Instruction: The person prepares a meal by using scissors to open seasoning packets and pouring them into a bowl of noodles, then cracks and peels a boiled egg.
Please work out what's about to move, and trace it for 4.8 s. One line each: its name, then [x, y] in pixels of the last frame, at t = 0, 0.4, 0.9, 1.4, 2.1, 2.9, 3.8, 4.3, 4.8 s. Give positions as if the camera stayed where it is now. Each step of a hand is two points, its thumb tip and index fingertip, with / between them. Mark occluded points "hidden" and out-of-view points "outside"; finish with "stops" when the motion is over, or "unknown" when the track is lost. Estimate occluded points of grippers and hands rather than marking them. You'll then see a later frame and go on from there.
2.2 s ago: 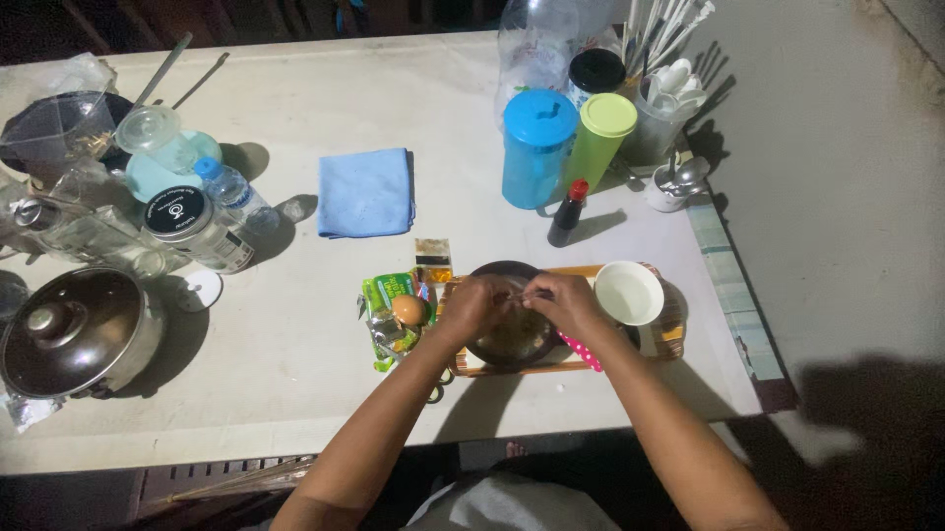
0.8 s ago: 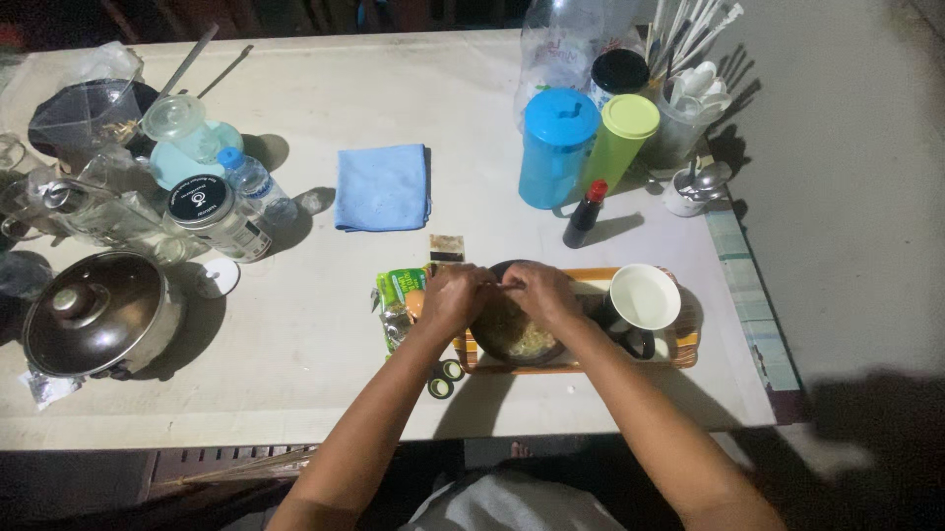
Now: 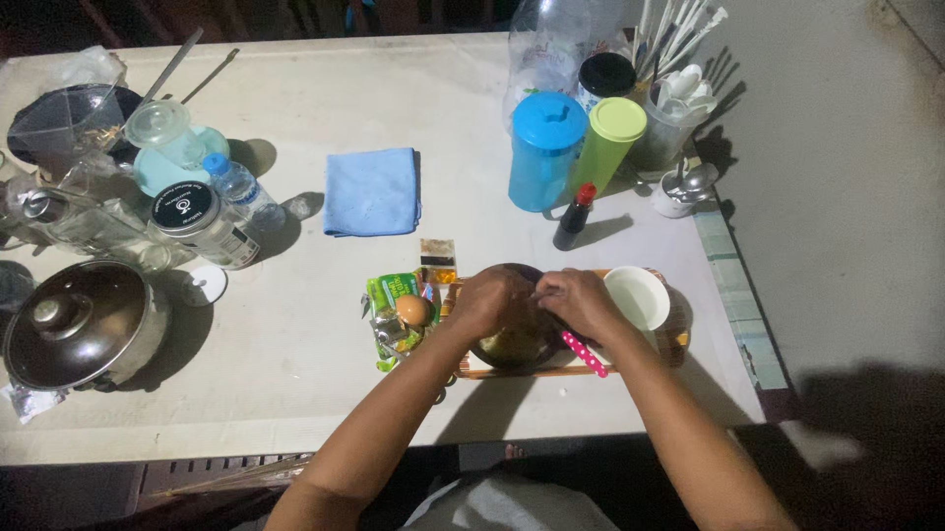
silver foil seasoning packet: [533, 296] [516, 309] [504, 288] [537, 291] [513, 299] [513, 293] [377, 300] [388, 305] [378, 307]
left hand: [528, 304]/[529, 295] [504, 315]/[499, 310] [487, 289]/[486, 286] [518, 292]/[517, 284] [499, 306]/[503, 301] [513, 309]/[511, 298] [370, 315]/[372, 315] [385, 320]/[365, 322] [428, 259]/[417, 249]
right hand: [540, 303]/[540, 292] [523, 315]/[523, 304] [508, 295]/[513, 285] [542, 296]/[543, 288] [524, 309]/[525, 302] [523, 309]/[523, 294] [389, 293]/[389, 270] [417, 381]/[411, 355] [446, 385]/[442, 380]

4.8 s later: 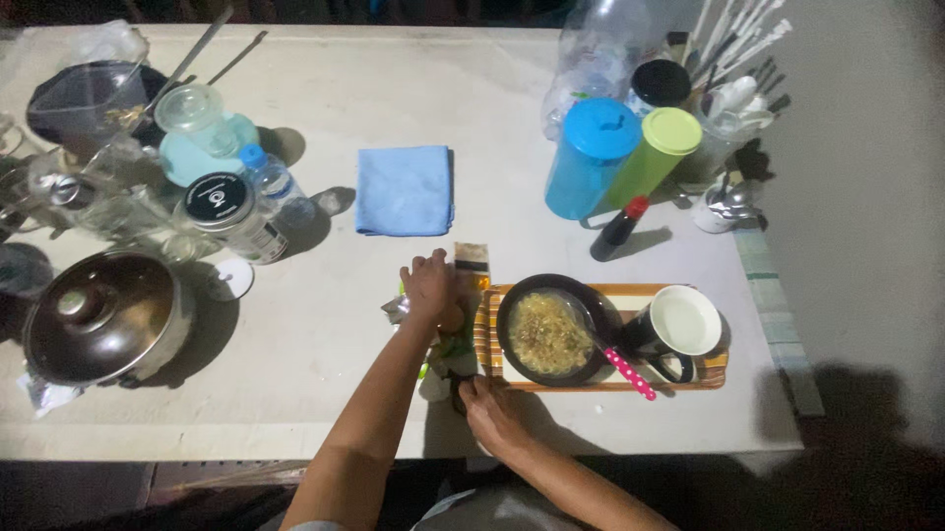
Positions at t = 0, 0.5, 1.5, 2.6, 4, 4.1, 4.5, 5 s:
black-handled scissors: [458, 389] [461, 386] [533, 276] [546, 342] [525, 349] [523, 350] [516, 346] [511, 346]
clear oil and sauce sachet: [471, 265] [465, 249] [473, 306] [467, 308] [461, 311] stops
left hand: [456, 267]/[445, 256] [448, 265]/[443, 253] [469, 323]/[458, 323] [461, 303]/[470, 293] [460, 306]/[471, 299] [461, 304]/[472, 301] [465, 311]/[475, 307] [462, 312]/[472, 306]
right hand: [471, 402]/[468, 397] [473, 403]/[472, 381] [519, 307]/[527, 281] [551, 395]/[558, 345] [519, 401]/[537, 366] [520, 399]/[536, 366] [513, 398]/[536, 359] [510, 391]/[526, 359]

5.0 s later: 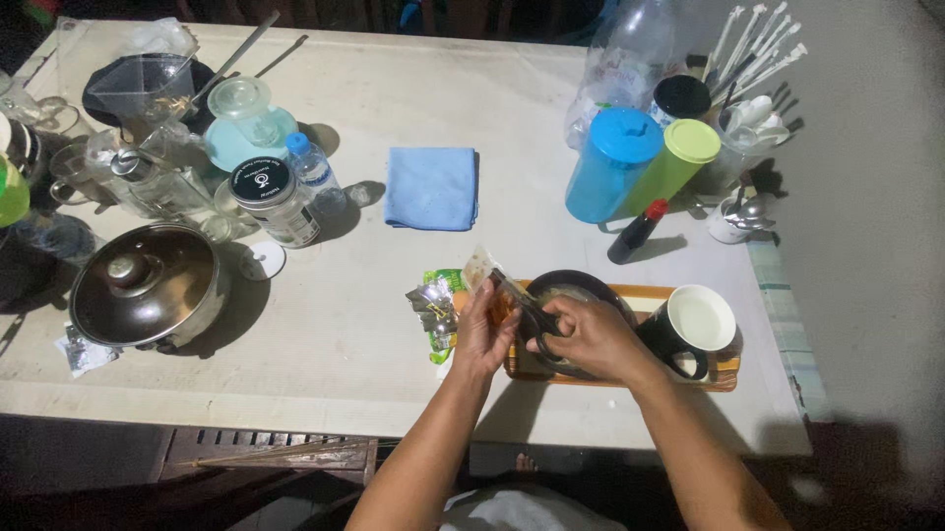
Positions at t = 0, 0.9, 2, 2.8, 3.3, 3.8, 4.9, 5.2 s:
black-handled scissors: [532, 314] [488, 302] [469, 324] [477, 359] [527, 379] stops
clear oil and sauce sachet: [489, 282] [470, 298] [422, 318] [446, 305] [473, 292] [567, 298] [576, 304] [583, 299]
left hand: [487, 281]/[495, 280] [472, 298]/[485, 293] [420, 324]/[432, 322] [433, 299]/[453, 299] [457, 282]/[479, 281] [555, 285]/[558, 291] [559, 298]/[566, 294] [567, 296]/[569, 293]
right hand: [531, 347]/[546, 322] [506, 332]/[521, 323] [474, 360]/[487, 338] [473, 355]/[465, 340] [507, 344]/[503, 351] [571, 276]/[565, 266] [598, 305]/[597, 298] [602, 297]/[604, 294]

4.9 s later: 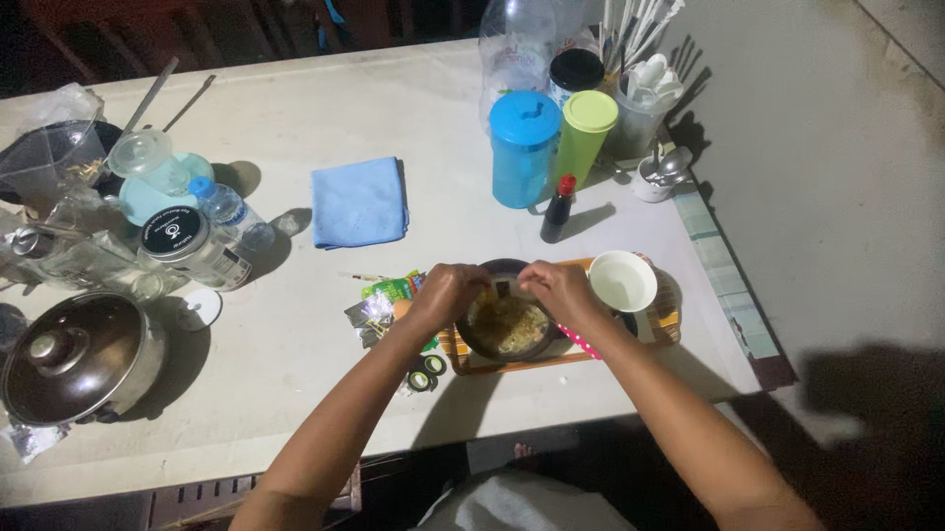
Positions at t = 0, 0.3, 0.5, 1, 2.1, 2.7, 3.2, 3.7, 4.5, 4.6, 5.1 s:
clear oil and sauce sachet: [502, 289] [507, 283] [509, 298] [502, 295] [507, 281] [506, 296] [501, 308] stops
left hand: [484, 286]/[491, 281] [489, 283]/[492, 279] [488, 293]/[490, 287] [490, 300]/[494, 282] [497, 273]/[497, 275] [492, 299]/[492, 298] [503, 315]/[506, 305] [499, 318]/[504, 304] [499, 318]/[500, 308] [497, 315]/[502, 309] [504, 317]/[502, 304]
right hand: [522, 286]/[521, 279] [523, 277]/[527, 274] [526, 289]/[529, 284] [507, 292]/[507, 285] [519, 276]/[513, 269] [516, 301]/[508, 290] [520, 318]/[518, 305] [518, 313]/[512, 298] [518, 314]/[513, 308] stops

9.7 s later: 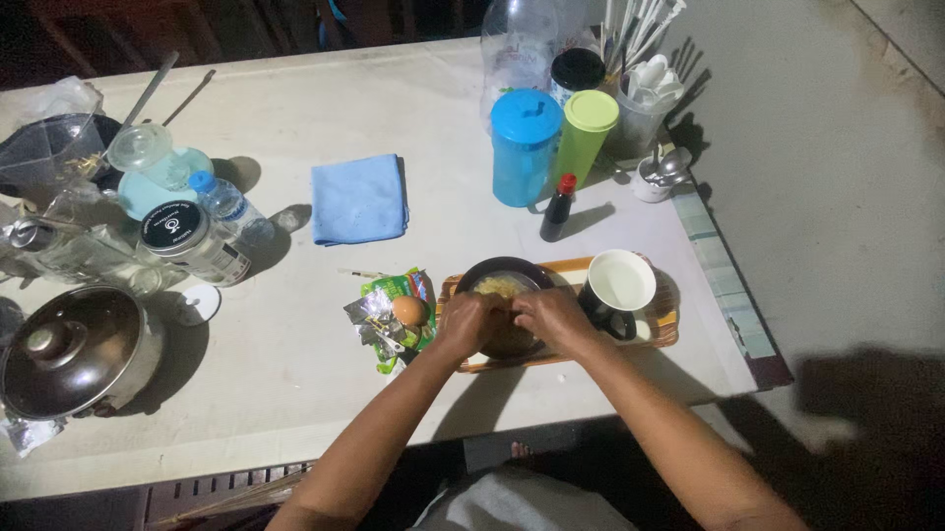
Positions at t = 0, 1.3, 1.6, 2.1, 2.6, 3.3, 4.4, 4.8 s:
clear oil and sauce sachet: [506, 305] [507, 267] [514, 272] [511, 301] stops
left hand: [501, 315]/[507, 306] [503, 269]/[497, 266] [506, 276]/[500, 270] [502, 309]/[503, 297] [495, 305]/[502, 299] [504, 310]/[504, 300] stops
right hand: [515, 321]/[511, 309] [522, 272]/[515, 265] [529, 280]/[525, 272] [525, 310]/[528, 300] [518, 305]/[518, 295] [522, 315]/[516, 298] [518, 309]/[522, 301] [519, 313]/[523, 302]

